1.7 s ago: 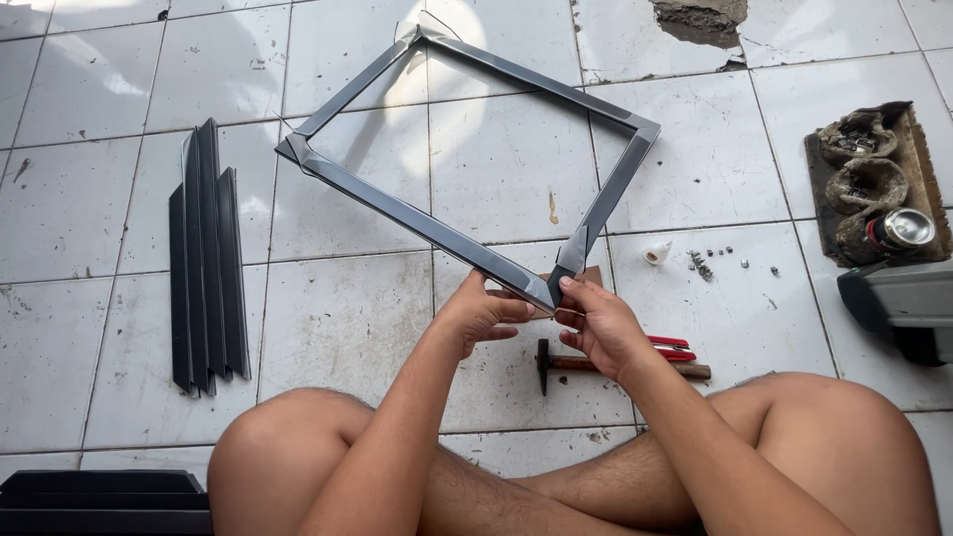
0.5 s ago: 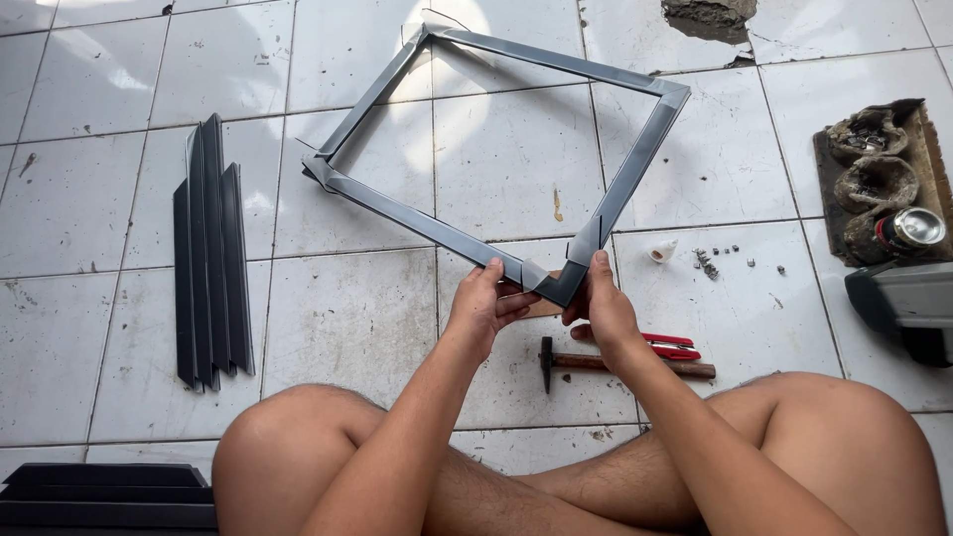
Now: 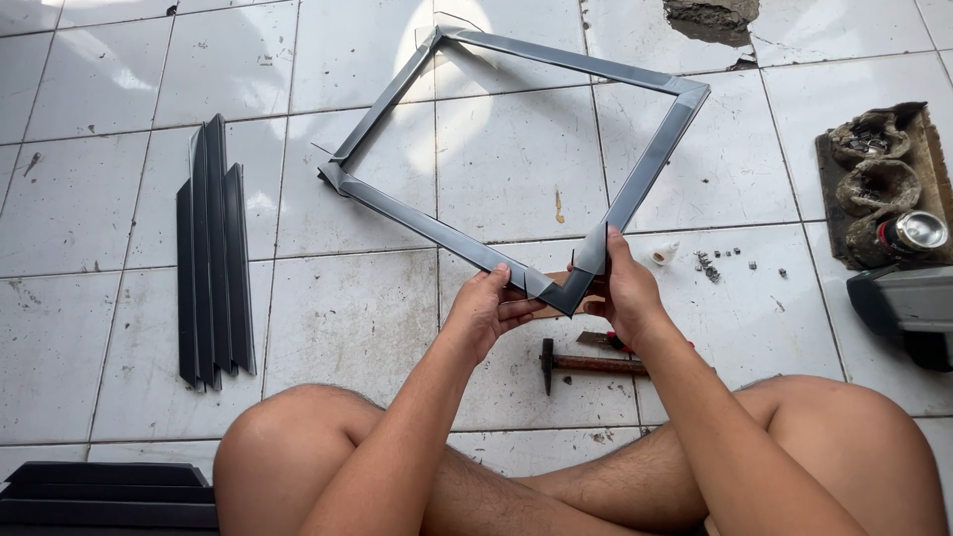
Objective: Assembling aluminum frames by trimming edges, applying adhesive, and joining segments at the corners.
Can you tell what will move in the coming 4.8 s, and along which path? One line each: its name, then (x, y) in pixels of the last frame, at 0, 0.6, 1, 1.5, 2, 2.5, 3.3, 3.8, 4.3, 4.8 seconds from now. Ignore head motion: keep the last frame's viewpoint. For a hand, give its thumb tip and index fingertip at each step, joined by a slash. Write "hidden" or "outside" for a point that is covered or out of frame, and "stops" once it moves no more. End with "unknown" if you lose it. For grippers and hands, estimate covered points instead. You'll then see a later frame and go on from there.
assembled dark rectangular frame: (511, 167) (512, 163) (529, 160) (559, 139) (465, 152) (552, 133) (335, 79) (558, 158) (588, 159) (521, 186)
left hand: (499, 267)/(508, 274) (533, 272)/(508, 271) (526, 259)/(539, 276) (463, 272)/(476, 255) (400, 245)/(430, 245) (429, 235)/(458, 235) (333, 181)/(389, 168) (422, 193)/(467, 194) (522, 281)/(526, 243) (384, 235)/(421, 247)
right hand: (608, 235)/(579, 262) (592, 250)/(588, 260) (596, 254)/(594, 249) (609, 247)/(593, 214) (593, 291)/(569, 257) (595, 233)/(590, 213) (599, 253)/(579, 246) (613, 267)/(595, 261) (575, 258)/(564, 256) (618, 275)/(602, 248)

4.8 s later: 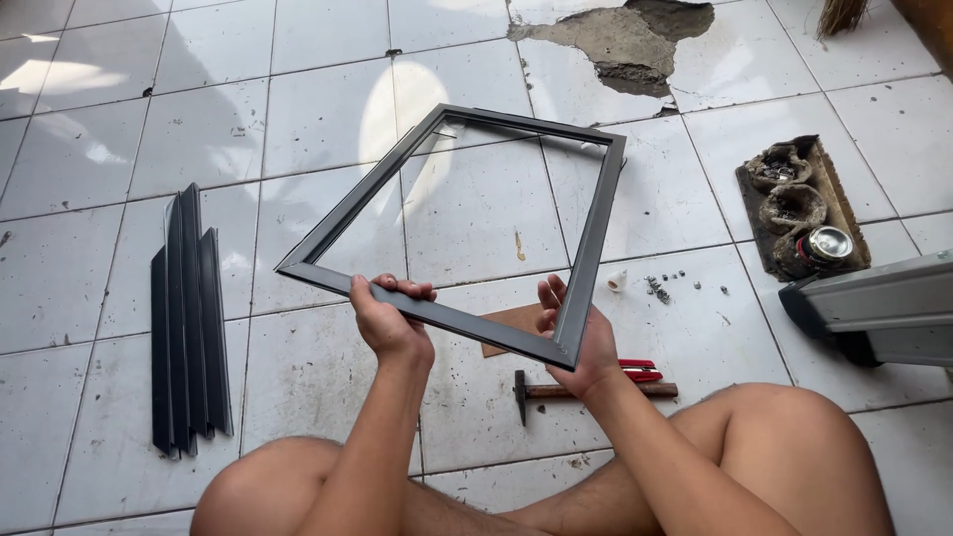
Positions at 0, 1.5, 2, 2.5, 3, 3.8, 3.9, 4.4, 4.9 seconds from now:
assembled dark rectangular frame: (476, 226) (473, 171) (519, 141) (484, 132) (485, 106) (567, 103) (535, 101) (458, 96) (486, 115)
left hand: (354, 278)/(390, 287) (323, 227)/(354, 223) (517, 298)/(536, 319) (399, 249)/(422, 237) (396, 236)/(419, 222) (449, 272)/(463, 258) (414, 264)/(428, 251) (355, 254)/(368, 245) (357, 255)/(371, 246)
right hand: (570, 299)/(554, 276) (643, 220)/(616, 223) (660, 213)/(629, 211) (537, 267)/(530, 252) (569, 246)/(551, 235) (549, 265)/(541, 244) (563, 264)/(551, 243) (692, 252)/(684, 259) (614, 243)/(606, 266)

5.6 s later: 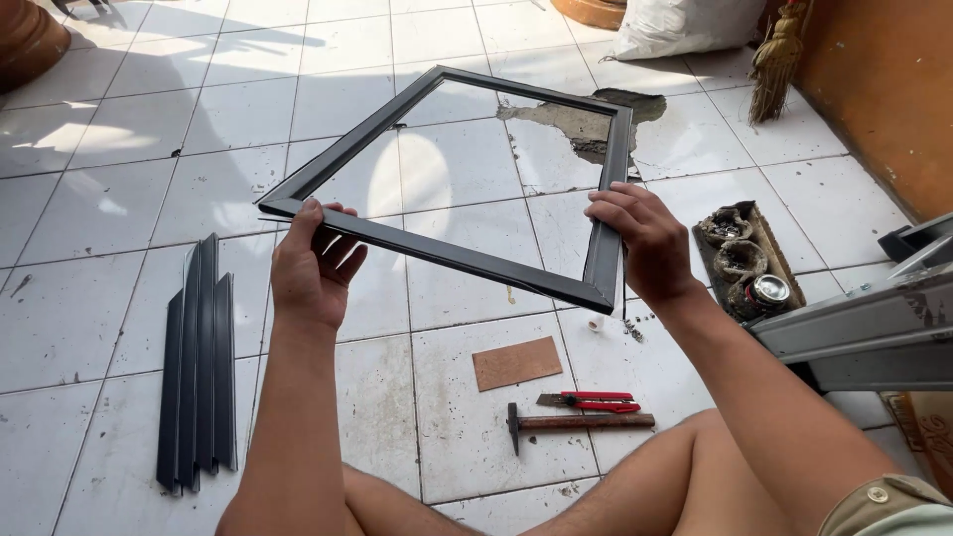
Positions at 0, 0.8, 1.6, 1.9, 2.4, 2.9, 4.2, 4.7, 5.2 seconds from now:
assembled dark rectangular frame: (476, 182) outside hidden hidden hidden hidden hidden hidden hidden
small brown rectangular board: (517, 363) (517, 363) (517, 363) (517, 363) (517, 363) (517, 363) (517, 363) (487, 348) (471, 350)
left hand: (307, 203)/(331, 203) (768, 147)/(780, 95) outside outside outside outside (502, 318)/(488, 294) (462, 371)/(444, 333) (347, 324)/(320, 306)
right hand: (604, 210)/(587, 204) outside unknown

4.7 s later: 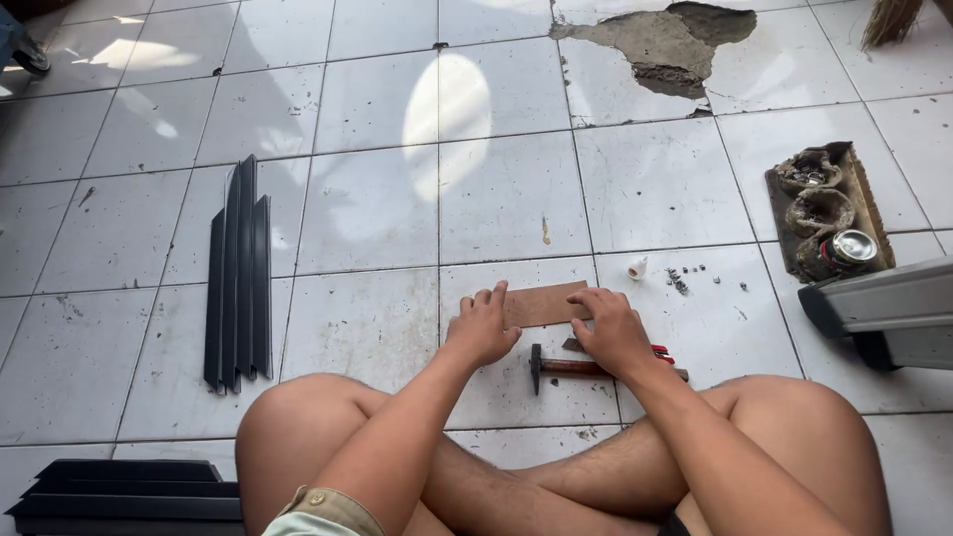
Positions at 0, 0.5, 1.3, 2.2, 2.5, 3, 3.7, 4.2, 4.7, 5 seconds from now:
short dark mitered frame strip: (262, 286) (262, 286) (267, 280) (315, 266) (353, 312) (414, 315) (514, 281) (498, 262) (486, 258) (486, 258)
long dark mitered frame strip: (246, 270) (246, 270) (230, 266) (279, 274) (307, 333) (338, 349) (338, 349) (348, 349) (433, 285) (481, 202)
bunch of dark mitered frame strips: (225, 283) (225, 283) (219, 288) (300, 302) (330, 345) (385, 354) stops
small brown rectangular board: (545, 305) (530, 305) (521, 344) (517, 358) (514, 354) (502, 356) (505, 364) stops
left hand: (516, 328)/(498, 286) (395, 273)/(368, 253) (286, 304)/(221, 306) (337, 348)/(363, 261) (416, 354)/(406, 291) (476, 320)/(458, 300) (422, 315)/(396, 262) (427, 333)/(433, 321) (513, 303)/(520, 279) (429, 268)/(414, 275)
right hand: (574, 321)/(572, 297) (557, 325)/(555, 300) (537, 372)/(527, 341) (540, 377)/(521, 354) (535, 372)/(518, 354) (527, 342)/(529, 338) (624, 272)/(599, 268) (562, 322)/(565, 327) (552, 278)/(539, 279) (595, 243)/(590, 234)

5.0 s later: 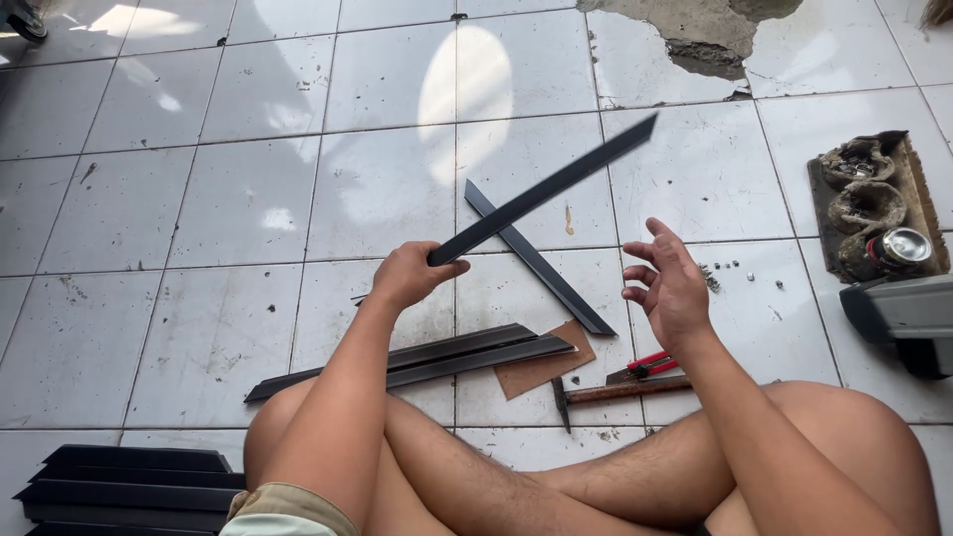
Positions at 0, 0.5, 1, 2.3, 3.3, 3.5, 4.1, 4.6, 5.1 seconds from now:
short dark mitered frame strip: (538, 261) (549, 239) (557, 203) (557, 203) (557, 203) (557, 203) (558, 220) (533, 214) (533, 216)
long dark mitered frame strip: (529, 198) (394, 252) (443, 244) (441, 229) (449, 243) (447, 245) (418, 261) stops
left hand: (463, 262)/(447, 269) (450, 261)/(446, 262) (489, 250)/(497, 290) (543, 259)/(536, 256) (547, 278)/(558, 244) (556, 278)/(563, 243) (529, 290)/(532, 255) (540, 256)/(521, 239) (543, 263)/(526, 243)
right hand: (653, 240)/(645, 228) (584, 306)/(596, 282) (594, 257)/(562, 263) (573, 253)/(559, 244) (552, 271)/(562, 269) (566, 254)/(567, 270) (582, 292)/(598, 271) (566, 283)/(550, 285) (559, 285)/(559, 277)

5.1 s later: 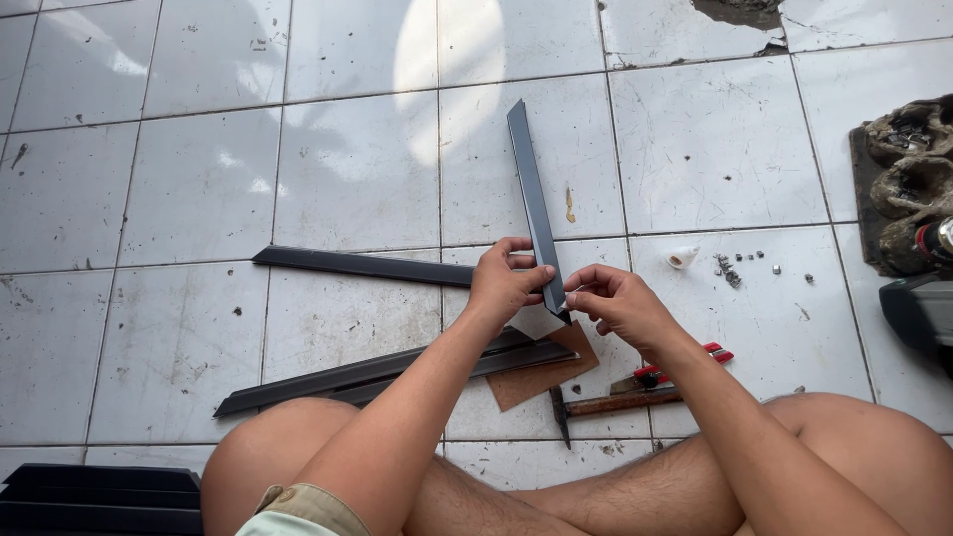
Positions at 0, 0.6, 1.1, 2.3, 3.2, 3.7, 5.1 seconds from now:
short dark mitered frame strip: (536, 208) (542, 211) (553, 205) (576, 184) stops
long dark mitered frame strip: (399, 270) (399, 270) (399, 270) (417, 286) (419, 284) stops
left hand: (549, 272)/(529, 245) (551, 265)/(532, 246) (553, 257)/(532, 236) (552, 294)/(556, 288) (559, 300)/(554, 279) stops
right hand: (569, 301)/(569, 289) (568, 303)/(566, 300) (571, 293)/(570, 302) (582, 288)/(594, 284) (586, 286)/(593, 288) (587, 271)/(594, 290) (581, 274)/(591, 292)

